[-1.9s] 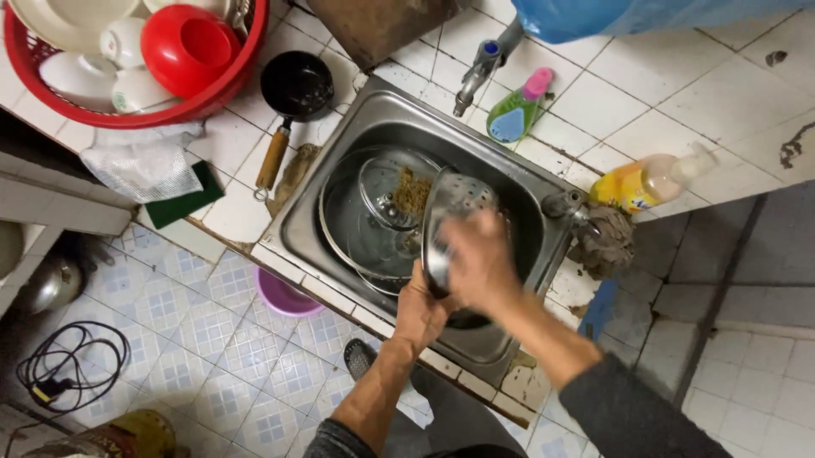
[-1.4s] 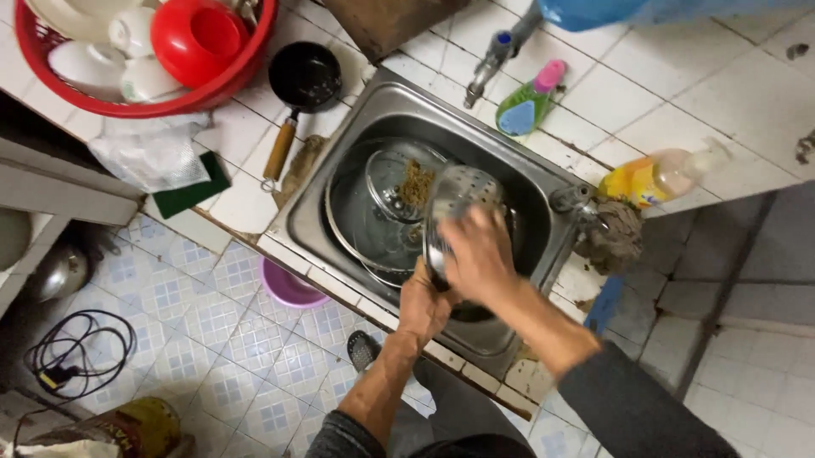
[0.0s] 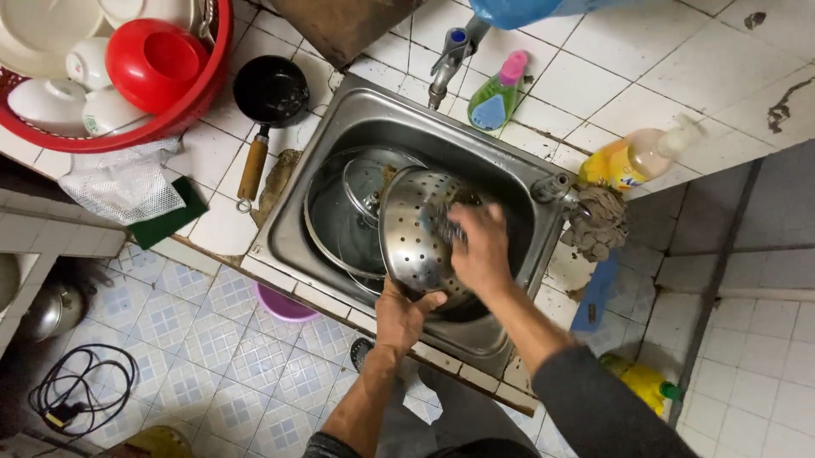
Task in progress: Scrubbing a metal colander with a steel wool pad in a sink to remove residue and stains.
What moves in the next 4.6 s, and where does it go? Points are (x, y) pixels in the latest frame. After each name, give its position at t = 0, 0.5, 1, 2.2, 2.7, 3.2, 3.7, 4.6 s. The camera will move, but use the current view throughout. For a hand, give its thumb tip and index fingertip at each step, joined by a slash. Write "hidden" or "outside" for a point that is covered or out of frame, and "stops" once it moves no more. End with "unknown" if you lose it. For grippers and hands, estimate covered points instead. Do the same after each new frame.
perforated steel colander: (433, 234) (440, 241) (457, 226) (442, 218) (441, 217) (438, 222) (456, 225) (452, 222)
steel wool pad: (453, 226) (460, 237) (480, 287) (460, 240) (470, 214) (462, 217) (448, 215) hidden
left hand: (453, 290)/(421, 274) (462, 293)/(428, 271) (454, 242)/(414, 209) (438, 227)/(405, 234) (436, 227)/(408, 234) (438, 234)/(409, 243) (463, 260)/(428, 259) (461, 267)/(429, 268)
right hand: (456, 244)/(448, 225) (458, 246)/(454, 218) (472, 298)/(477, 274) (454, 241)/(456, 223) (459, 220)/(463, 203) (451, 221)/(458, 206) (436, 215)/(440, 202) (448, 215)/(449, 198)

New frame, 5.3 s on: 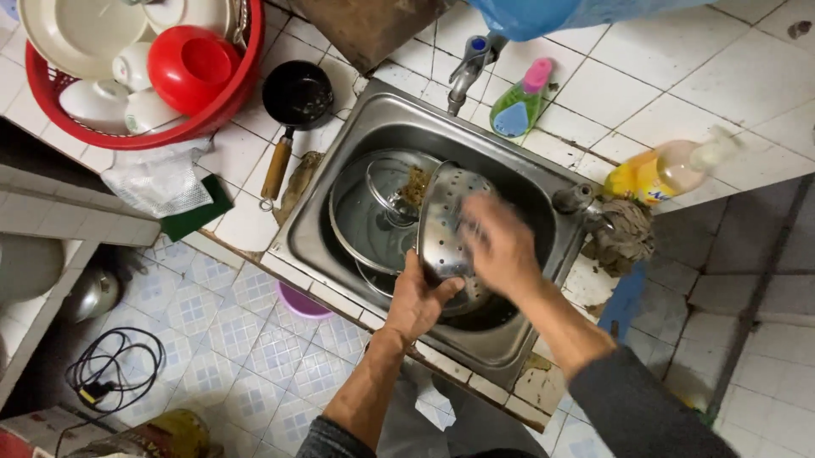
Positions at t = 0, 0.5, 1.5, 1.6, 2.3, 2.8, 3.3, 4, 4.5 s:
perforated steel colander: (461, 234) (463, 238) (450, 240) (448, 243) (446, 243) (447, 239) (449, 240) (450, 243) (455, 246)
steel wool pad: (471, 226) (458, 262) (465, 254) (468, 223) (477, 220) (481, 231) (472, 233) (450, 248) (492, 248)
left hand: (461, 282)/(433, 269) (467, 298)/(445, 285) (448, 266)/(421, 261) (446, 269)/(420, 269) (456, 255)/(428, 259) (452, 261)/(432, 268) (440, 273)/(424, 277) (443, 271)/(426, 273) (454, 262)/(436, 270)
right hand: (460, 236)/(458, 218) (451, 269)/(446, 249) (450, 250)/(458, 233) (453, 229)/(460, 216) (468, 223)/(474, 208) (471, 230)/(477, 217) (460, 237)/(467, 226) (447, 240)/(449, 229) (480, 245)/(483, 233)

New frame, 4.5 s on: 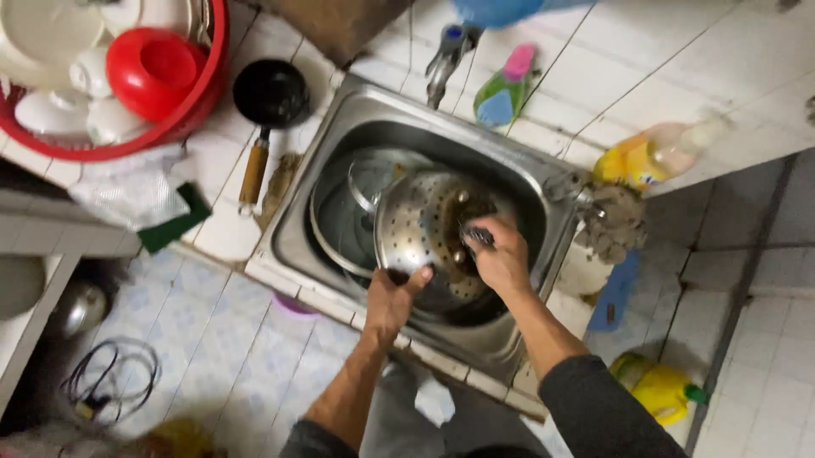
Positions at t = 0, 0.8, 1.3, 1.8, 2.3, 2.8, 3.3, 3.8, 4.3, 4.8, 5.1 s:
perforated steel colander: (438, 238) (425, 234) (428, 229) (426, 232) (425, 236) (427, 236) (425, 241) (424, 239) (420, 241) (420, 236) (426, 235)
steel wool pad: (478, 237) (451, 232) (445, 255) (452, 255) (457, 255) (470, 244) (462, 228) (465, 205) (457, 203) (474, 223) (482, 212)
left hand: (437, 256)/(420, 263) (438, 257)/(410, 263) (425, 265)/(407, 272) (426, 265)/(404, 272) (426, 266)/(414, 281) (425, 269)/(406, 281) (435, 267)/(412, 277) (430, 263)/(399, 275) (430, 259)/(406, 271) (430, 262)/(415, 273) (430, 266)/(412, 266)
right hand: (465, 234)/(467, 222) (439, 237)/(439, 226) (440, 270)/(433, 259) (442, 251)/(447, 250) (453, 241)/(452, 244) (466, 242)/(465, 241) (451, 226)/(459, 216) (449, 201)/(457, 191) (447, 201)/(449, 196) (468, 218)/(471, 213) (473, 212)/(475, 208)

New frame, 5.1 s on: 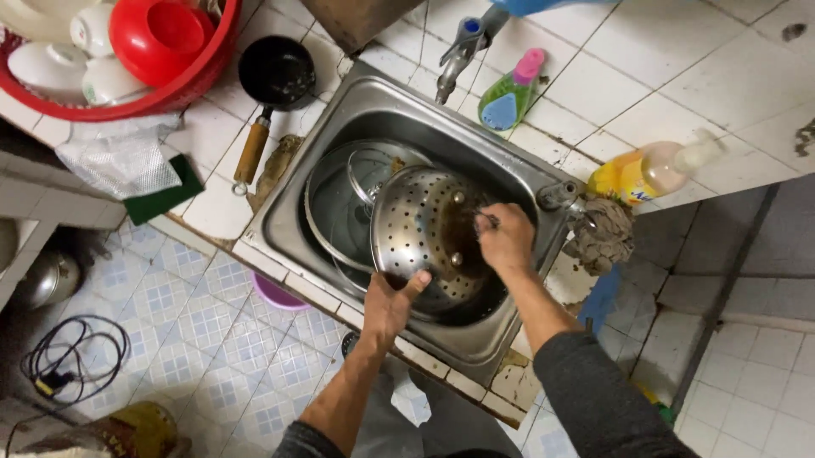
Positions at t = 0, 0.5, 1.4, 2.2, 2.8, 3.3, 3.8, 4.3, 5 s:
steel wool pad: (485, 221) (482, 287) (504, 282) (458, 257) (448, 226) (469, 228) (463, 242) (451, 180) (437, 225)
left hand: (435, 267)/(415, 267) (416, 283)/(399, 288) (422, 258)/(403, 259) (437, 260)/(383, 256) (440, 266)/(384, 262) (437, 265)/(384, 265) (439, 261)/(379, 262) (448, 267)/(387, 266) (443, 268)/(383, 267)
right hand: (477, 221)/(479, 217) (473, 283)/(476, 272) (495, 272)/(508, 265) (455, 256)/(460, 244) (448, 217)/(448, 204) (462, 228)/(466, 216) (460, 236)/(464, 226) (439, 195)/(439, 182) (436, 230)/(424, 225)

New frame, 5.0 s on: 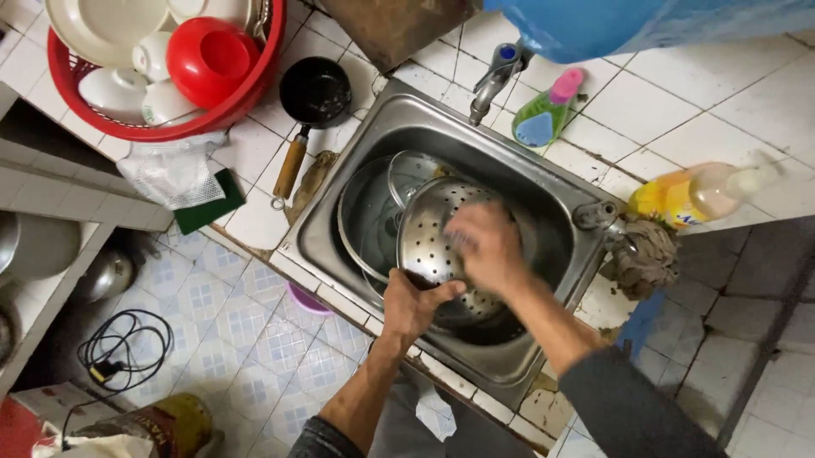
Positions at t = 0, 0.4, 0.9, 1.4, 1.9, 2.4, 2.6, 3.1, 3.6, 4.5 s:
perforated steel colander: (455, 247) (455, 240) (458, 236) (458, 249) (462, 247) (464, 252) (464, 238) (455, 259) (471, 250) (475, 251)
steel wool pad: (461, 238) (462, 263) (435, 255) (425, 215) (441, 214) (457, 212) (436, 269) (477, 247) (455, 269) (463, 316)
left hand: (465, 282)/(406, 277) (468, 279)/(409, 274) (464, 280)/(419, 279) (472, 285)/(426, 277) (469, 286)/(425, 280) (476, 290)/(429, 282) (473, 287)/(429, 285) (436, 274)/(415, 254) (454, 314)/(447, 277) (448, 291)/(448, 271)
right hand: (459, 243)/(448, 237) (457, 251)/(450, 245) (449, 260)/(438, 253) (432, 230)/(417, 223) (428, 249)/(415, 240) (452, 222)/(446, 209) (442, 268)/(429, 255) (464, 256)/(462, 240) (453, 277)/(444, 267) (453, 315)/(451, 301)

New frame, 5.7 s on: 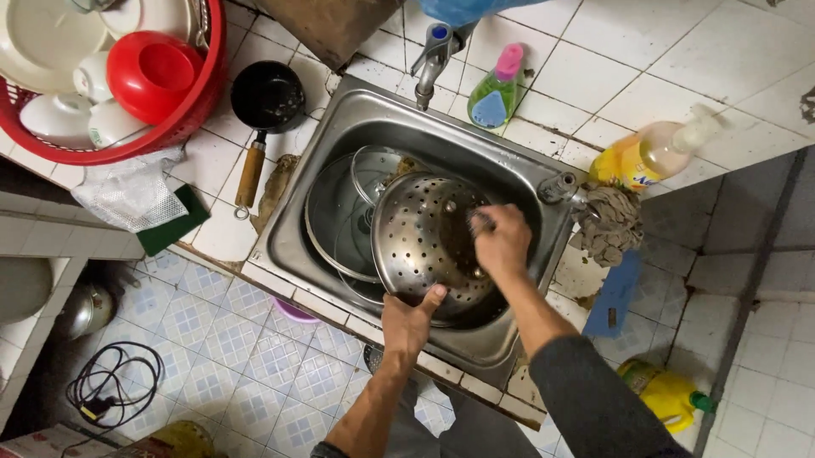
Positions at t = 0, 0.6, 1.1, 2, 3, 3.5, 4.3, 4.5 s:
perforated steel colander: (439, 244) (437, 246) (435, 245) (437, 245) (438, 250) (438, 254) (421, 249) (416, 243)
steel wool pad: (480, 223) (479, 219) (456, 243) (445, 254) (433, 246) (427, 242) (496, 249) (506, 260)
left hand: (447, 289)/(418, 296) (451, 283)/(421, 291) (453, 280)/(419, 292) (442, 283)/(409, 300) (429, 295)/(407, 305) (437, 295)/(409, 301) (400, 263)/(405, 270) (358, 251)/(386, 263)
right hand: (468, 224)/(473, 219) (472, 216)/(475, 209) (446, 241)/(447, 234) (438, 245)/(441, 236) (418, 257)/(413, 260) (421, 254)/(414, 251) (490, 242)/(507, 234) (506, 244)/(521, 240)

